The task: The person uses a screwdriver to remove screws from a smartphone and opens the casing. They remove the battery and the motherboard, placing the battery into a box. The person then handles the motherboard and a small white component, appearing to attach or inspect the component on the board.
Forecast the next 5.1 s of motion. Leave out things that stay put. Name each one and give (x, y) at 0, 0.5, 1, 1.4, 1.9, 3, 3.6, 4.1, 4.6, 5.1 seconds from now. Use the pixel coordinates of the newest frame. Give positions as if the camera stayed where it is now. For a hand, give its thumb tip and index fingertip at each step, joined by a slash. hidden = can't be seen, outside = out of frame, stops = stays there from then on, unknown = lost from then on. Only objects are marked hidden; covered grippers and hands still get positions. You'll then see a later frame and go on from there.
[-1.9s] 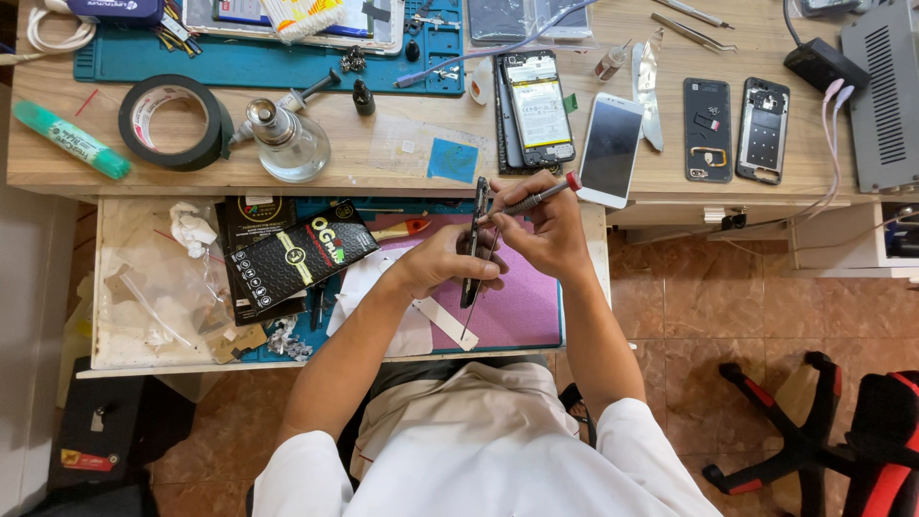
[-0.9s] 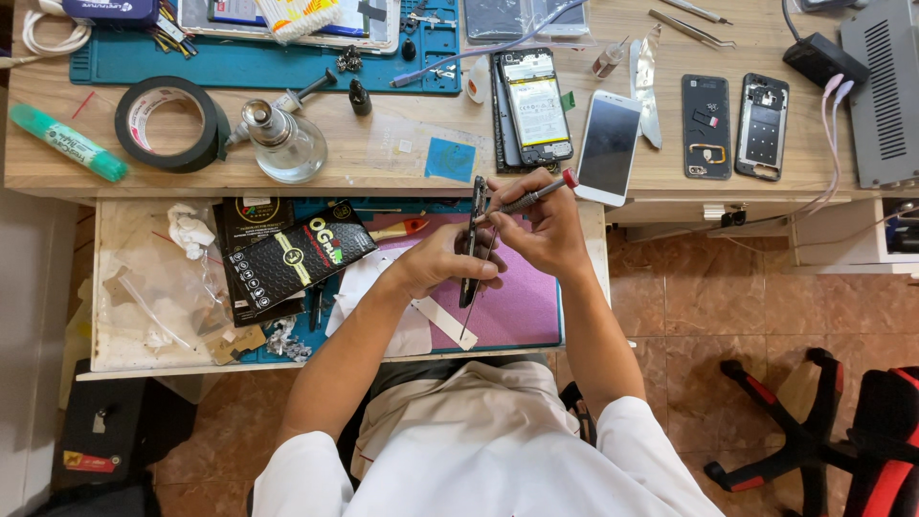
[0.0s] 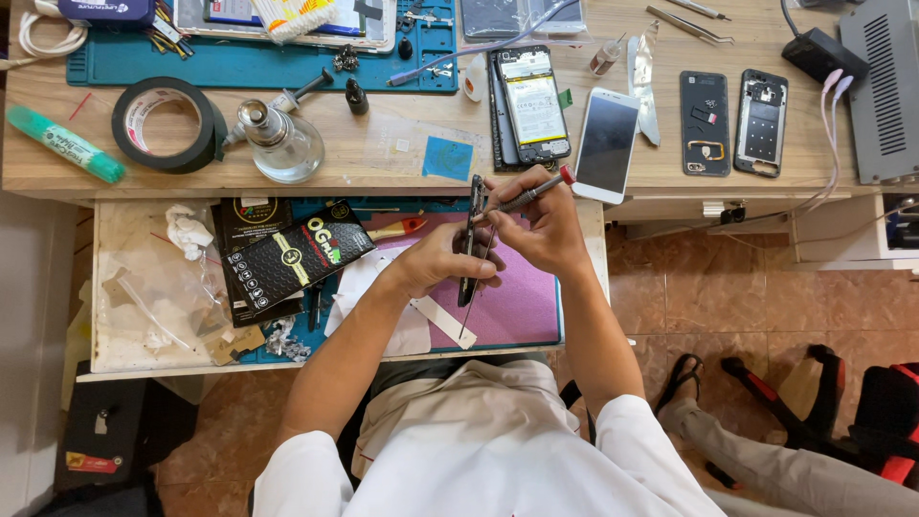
opened smartphone body with battery: (470, 240) (469, 241) (457, 236) (446, 235) (432, 234) (404, 216) (435, 262) (441, 263) (451, 265) (457, 267)
phone display panel with flex cable: (477, 281) (476, 281) (469, 281) (466, 275) (455, 273) (415, 276) (438, 303) (442, 304) (450, 308) (454, 310)
gray screwdriver with red cap: (528, 194) (529, 195) (523, 187) (502, 175) (484, 171) (518, 267) (557, 275) stops
left hand: (496, 272)/(495, 243) (496, 272)/(495, 242) (484, 269)/(491, 240) (468, 264)/(488, 230) (448, 266)/(480, 236) (377, 294)/(459, 241) (403, 339)/(475, 291) (414, 335)/(486, 280) (422, 349)/(492, 307) (429, 345)/(485, 311)
right hand: (487, 212)/(503, 196) (489, 212)/(504, 195) (473, 207)/(481, 188) (456, 204)/(462, 181) (438, 202)/(444, 178) (510, 287)/(513, 270) (598, 338)/(541, 320) (578, 340)/(519, 318) (589, 324)/(528, 307) (594, 310)/(526, 301)

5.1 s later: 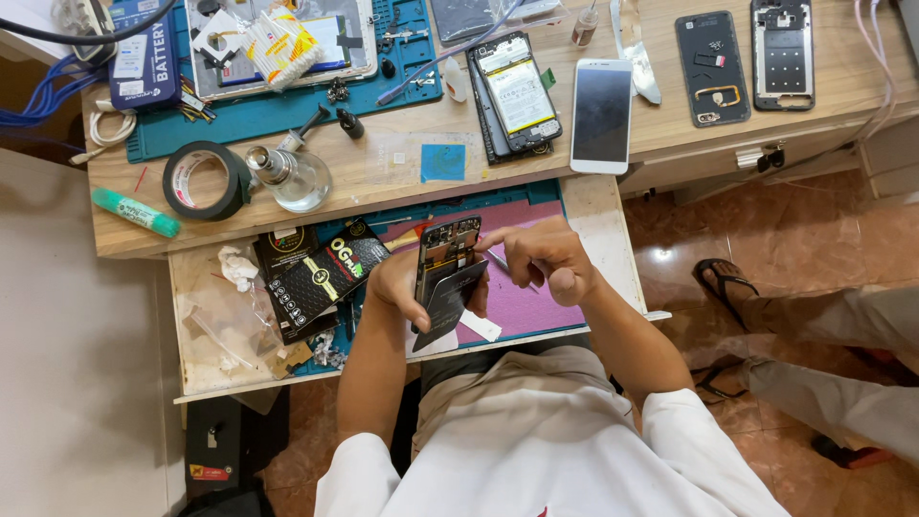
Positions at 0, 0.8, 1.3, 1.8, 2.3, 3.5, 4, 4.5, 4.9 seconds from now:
opened smartphone body with battery: (445, 266) (453, 264) (460, 267) (461, 268) (462, 263) (464, 264) (468, 267) (458, 248) (440, 219)
phone display panel with flex cable: (448, 306) (457, 303) (464, 304) (463, 306) (463, 304) (467, 302) (469, 303) (473, 282) (468, 236)
left hand: (427, 341)/(480, 303) (446, 337)/(491, 288) (456, 338)/(497, 289) (458, 335)/(494, 291) (458, 328)/(497, 273) (465, 326)/(504, 271) (472, 323)/(503, 274) (474, 310)/(496, 247) (482, 265)/(477, 201)
right hand: (574, 288)/(522, 288) (571, 317)/(523, 297) (565, 328)/(522, 294) (553, 350)/(519, 296) (517, 380)/(508, 310) (516, 368)/(519, 303) (507, 364)/(507, 299) (514, 277)/(526, 246) (467, 300)/(508, 201)

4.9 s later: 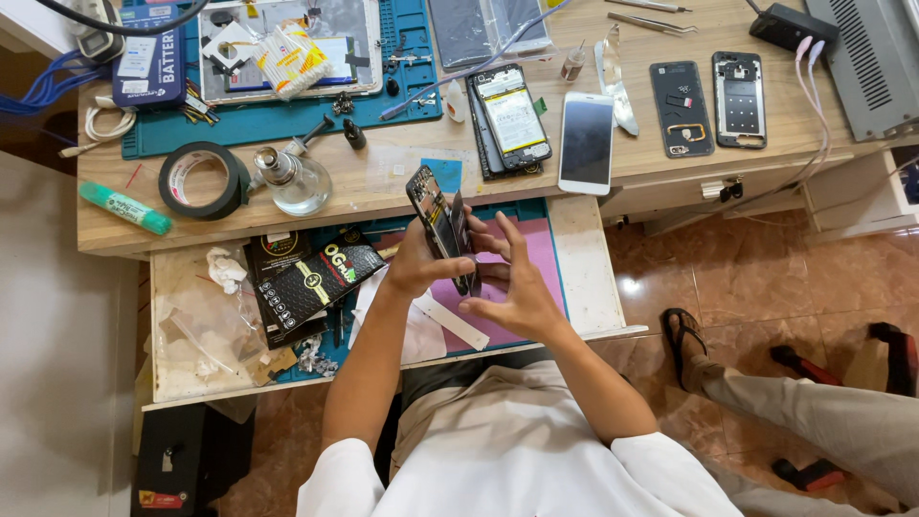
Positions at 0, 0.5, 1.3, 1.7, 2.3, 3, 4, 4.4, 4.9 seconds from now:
opened smartphone body with battery: (438, 227) (430, 228) (438, 226) (452, 217) (454, 215) (419, 292) (493, 299) (482, 312) (482, 312)
phone display panel with flex cable: (464, 244) (500, 246) (516, 234) (499, 220) (581, 194) (545, 216) (597, 236) (545, 234) (521, 241)
left hand: (477, 271)/(473, 212) (459, 262)/(463, 193) (424, 250)/(461, 194) (436, 218)/(469, 210) (431, 205)/(467, 194) (428, 293)/(425, 273) (491, 309)/(496, 276) (474, 308)/(470, 274) (331, 310)/(297, 244)
right hand: (461, 305)/(502, 213) (500, 300)/(505, 233) (544, 247)/(533, 221) (517, 229)/(512, 219) (602, 205)/(600, 189) (560, 231)/(559, 212) (611, 250)/(611, 232) (556, 248)/(559, 227) (533, 252)/(533, 231)

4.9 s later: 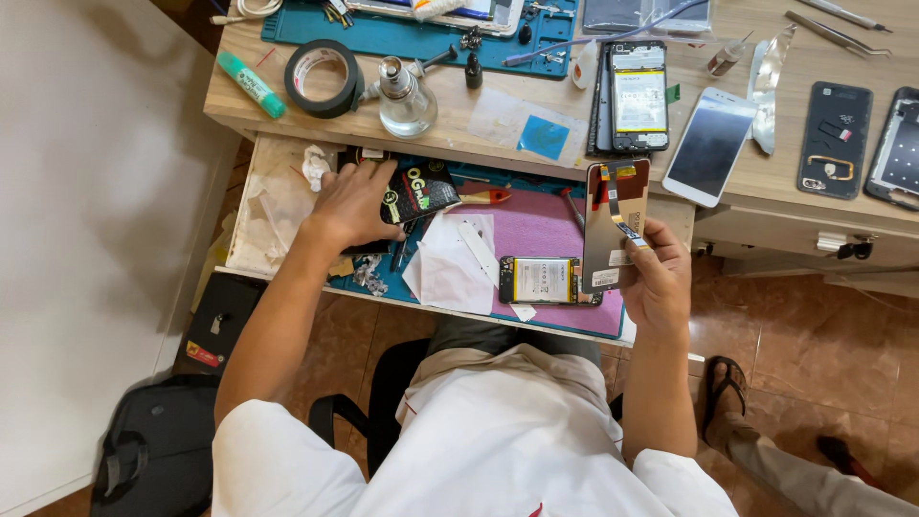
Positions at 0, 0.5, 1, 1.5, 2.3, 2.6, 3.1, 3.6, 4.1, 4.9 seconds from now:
phone display panel with flex cable: (615, 225) (597, 225) (576, 229) (552, 236) (570, 240) (575, 240) (555, 251) (550, 246) (521, 198) hidden
black OG Plus packaging sleeve: (398, 194) (392, 199) (414, 173) (402, 186) (438, 211) (449, 220) (453, 227) (464, 234) (466, 212) (574, 258)
left hand: (404, 236)/(392, 165) (394, 244)/(386, 179) (431, 206)/(419, 173) (376, 159)/(424, 155) (481, 249)/(422, 171) (483, 250)/(445, 181) (479, 258)/(463, 184) (493, 263)/(489, 190) (498, 242)/(471, 166) (534, 256)/(518, 207)
right hand: (623, 240)/(630, 219) (614, 239)/(616, 220) (594, 239)/(593, 220) (573, 243)/(569, 226) (598, 238)/(593, 220) (612, 242)/(601, 217) (576, 239)/(556, 227) (555, 230)/(537, 217) (525, 190)/(534, 170) (615, 255)/(646, 209)

